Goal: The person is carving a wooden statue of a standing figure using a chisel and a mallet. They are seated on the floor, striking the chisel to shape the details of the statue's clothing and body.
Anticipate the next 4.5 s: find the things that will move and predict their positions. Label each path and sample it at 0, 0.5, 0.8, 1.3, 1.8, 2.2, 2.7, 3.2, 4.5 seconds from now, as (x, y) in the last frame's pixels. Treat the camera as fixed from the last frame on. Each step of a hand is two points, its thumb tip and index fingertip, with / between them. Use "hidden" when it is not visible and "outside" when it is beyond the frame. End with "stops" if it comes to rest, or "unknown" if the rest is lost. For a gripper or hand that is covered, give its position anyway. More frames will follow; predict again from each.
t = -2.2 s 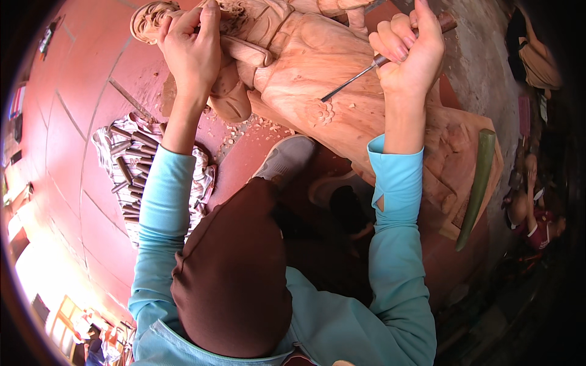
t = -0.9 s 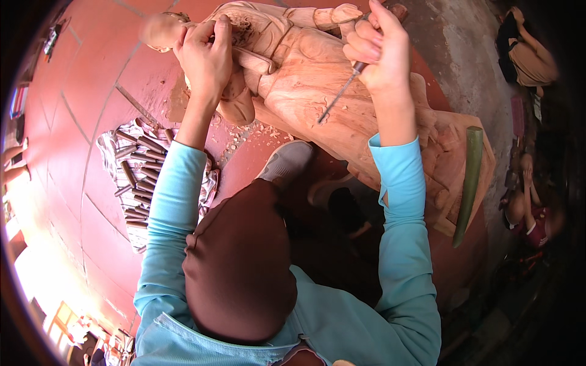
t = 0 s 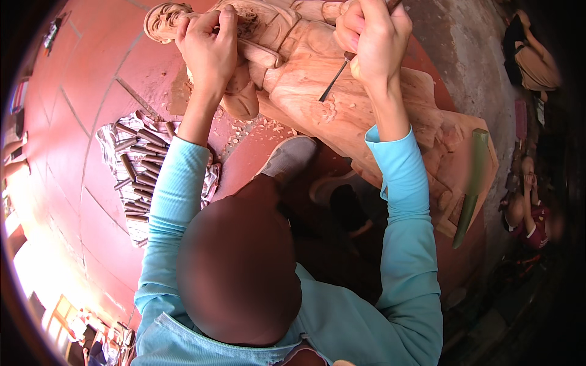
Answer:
wooden-handled chisel: (350, 55) (311, 29) (359, 35) (364, 33) (377, 38) (375, 42) (378, 42) (373, 45) (382, 40)
left hand: (232, 8)/(232, 20) (241, 7)/(240, 21) (241, 15)/(242, 23) (246, 10)/(246, 19) (246, 11)/(247, 21) (245, 11)/(247, 20) (243, 10)/(245, 20) (242, 10)/(244, 20) (230, 10)/(231, 23)
right hand: outside/(372, 3) outside outside outside outside outside/(380, 6) outside/(373, 1) outside/(382, 9) outside

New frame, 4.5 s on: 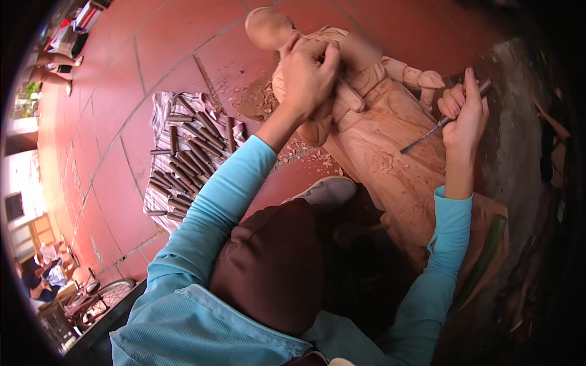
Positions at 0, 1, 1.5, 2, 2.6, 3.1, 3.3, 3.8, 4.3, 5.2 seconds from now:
wooden-handled chisel: (445, 122) (423, 125) (423, 131) (403, 113) (413, 120) (402, 116) (398, 115) (390, 113) (382, 110) (390, 111)
right hand: (472, 71)/(472, 91) (450, 58)/(451, 79) (455, 68)/(451, 96) (409, 44)/(416, 68) (429, 47)/(433, 72) (404, 43)/(406, 67) (392, 45)/(393, 63) (361, 37)/(361, 56) (358, 32)/(355, 51) (375, 38)/(367, 55)

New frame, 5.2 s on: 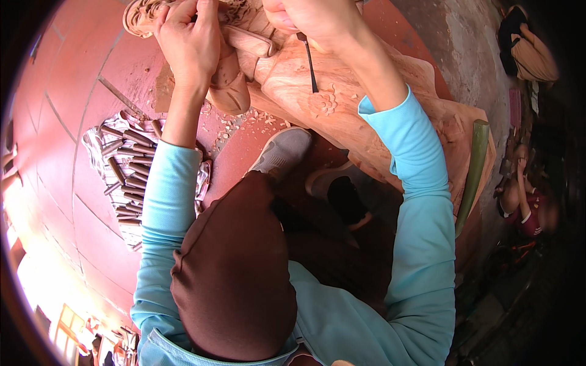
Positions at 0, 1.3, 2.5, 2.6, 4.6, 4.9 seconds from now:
wooden-handled chisel: (302, 36) (232, 57) (230, 83) (231, 82) (236, 91) (231, 95)
left hand: outside/(217, 1) (177, 13)/(187, 5) (207, 76)/(190, 68) (209, 77)/(188, 67) (216, 87)/(193, 78) (204, 91)/(186, 73)
right hand: outside (175, 82)/(182, 72) (443, 103)/(443, 98) (443, 104)/(441, 99) (438, 102)/(431, 92) (440, 102)/(433, 92)

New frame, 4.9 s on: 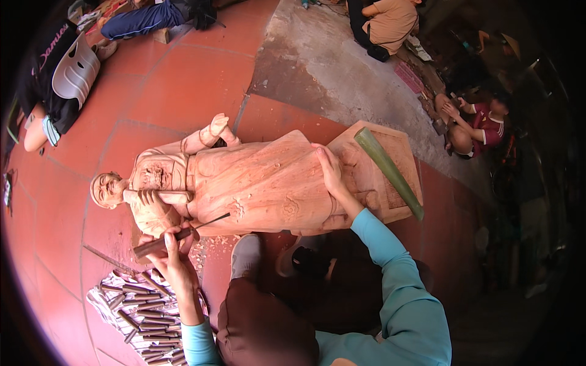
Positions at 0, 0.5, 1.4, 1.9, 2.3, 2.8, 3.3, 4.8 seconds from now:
wooden-handled chisel: (183, 233) (183, 232) (197, 249) (197, 250) (194, 242) (184, 219) (180, 217) (196, 198)
left hand: (166, 236)/(151, 229) (168, 233)/(147, 226) (183, 253)/(173, 259) (179, 261)/(171, 256) (180, 246)/(166, 249) (169, 216)/(157, 214) (164, 215)/(150, 202) (169, 165)/(180, 173)
right hand: (321, 149)/(315, 146) (325, 147)/(315, 144) (323, 147)/(316, 143) (324, 144)/(316, 142) (326, 143)/(315, 142) (324, 146)/(317, 143) (326, 145)/(315, 143) (332, 166)/(324, 162)

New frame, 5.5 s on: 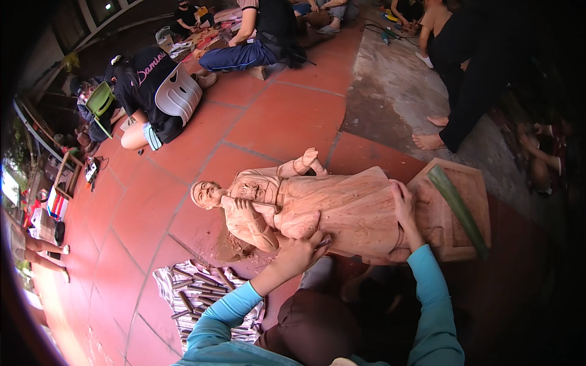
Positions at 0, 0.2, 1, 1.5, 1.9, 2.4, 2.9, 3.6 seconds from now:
wooden-handled chisel: (307, 245) (304, 266) (276, 263) (226, 251) (269, 228) (241, 248) (224, 253) (271, 206)
left hand: (326, 250)/(322, 238) (331, 269)/(330, 256) (309, 265)/(301, 254) (265, 261)/(267, 248) (307, 231)/(300, 216) (277, 245)/(273, 233) (257, 250)/(253, 236) (236, 168)/(242, 170)

